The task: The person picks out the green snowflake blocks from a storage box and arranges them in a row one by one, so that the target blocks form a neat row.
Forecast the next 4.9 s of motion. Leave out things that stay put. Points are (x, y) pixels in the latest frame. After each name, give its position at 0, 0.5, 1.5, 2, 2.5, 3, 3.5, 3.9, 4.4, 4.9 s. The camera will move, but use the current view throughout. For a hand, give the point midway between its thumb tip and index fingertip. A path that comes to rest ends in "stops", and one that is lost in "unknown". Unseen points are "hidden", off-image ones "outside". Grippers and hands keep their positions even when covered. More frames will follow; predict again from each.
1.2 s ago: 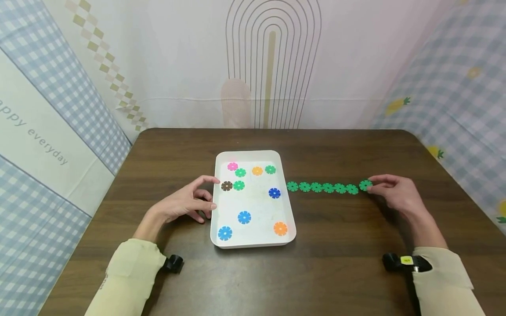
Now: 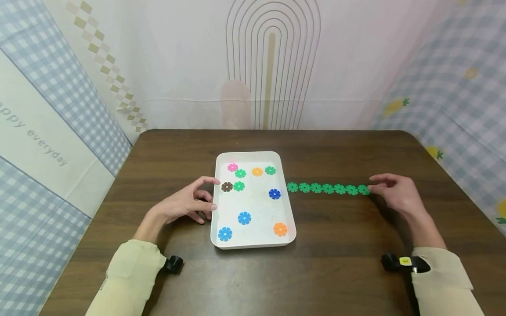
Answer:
right hand: (368, 182) (339, 159) (252, 175) (244, 186) (242, 185) (242, 187) (242, 189) (243, 190) (242, 189) (241, 183)

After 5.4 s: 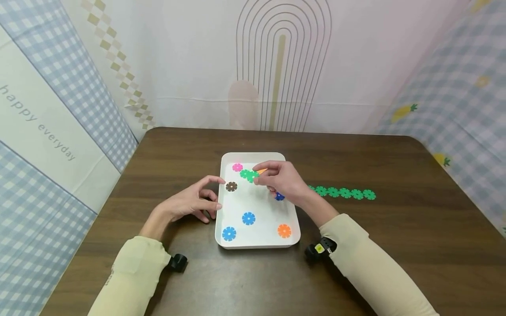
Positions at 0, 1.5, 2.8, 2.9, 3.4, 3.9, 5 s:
green snowflake block: (253, 176) (303, 185) (356, 181) (360, 181) (366, 184) (374, 187) (383, 193)
right hand: (255, 176) (306, 185) (357, 181) (362, 182) (369, 184) (376, 186) (385, 193)

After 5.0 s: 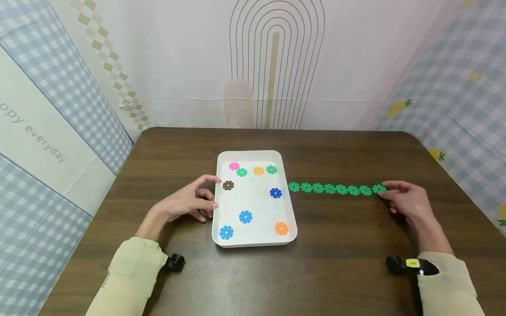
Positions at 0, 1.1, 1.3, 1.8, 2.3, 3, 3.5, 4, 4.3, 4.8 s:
right hand: (381, 189) (343, 159) (316, 158) (283, 164) (275, 167) (273, 171) (273, 166) (273, 172) (273, 175) (271, 179)

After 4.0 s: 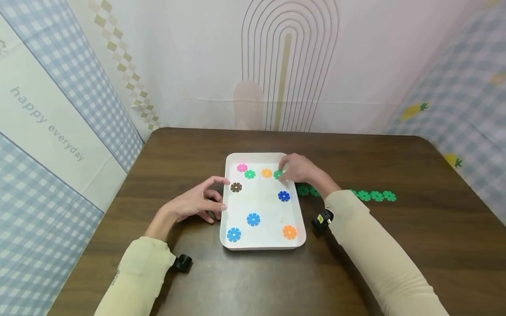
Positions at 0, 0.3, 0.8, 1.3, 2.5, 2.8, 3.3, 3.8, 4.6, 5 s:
green snowflake block: (278, 175) (280, 177) (279, 181) (276, 182) (288, 179) (297, 183) (324, 188) (357, 191) (378, 189) (397, 190)
right hand: (282, 175) (282, 178) (279, 182) (278, 182) (290, 178) (299, 182) (326, 187) (358, 190) (380, 188) (398, 188)

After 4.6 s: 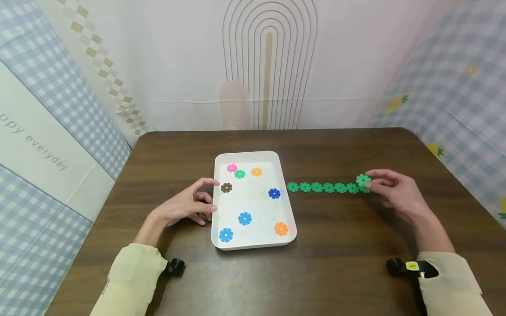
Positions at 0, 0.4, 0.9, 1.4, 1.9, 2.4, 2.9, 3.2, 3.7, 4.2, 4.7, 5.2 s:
green snowflake block: (364, 181) (381, 180) (389, 185) stops
right hand: (367, 180) (383, 179) (391, 184) (394, 186) (394, 186) (396, 187) (390, 170) (360, 155) (312, 146) (276, 150) (250, 155) (243, 163)

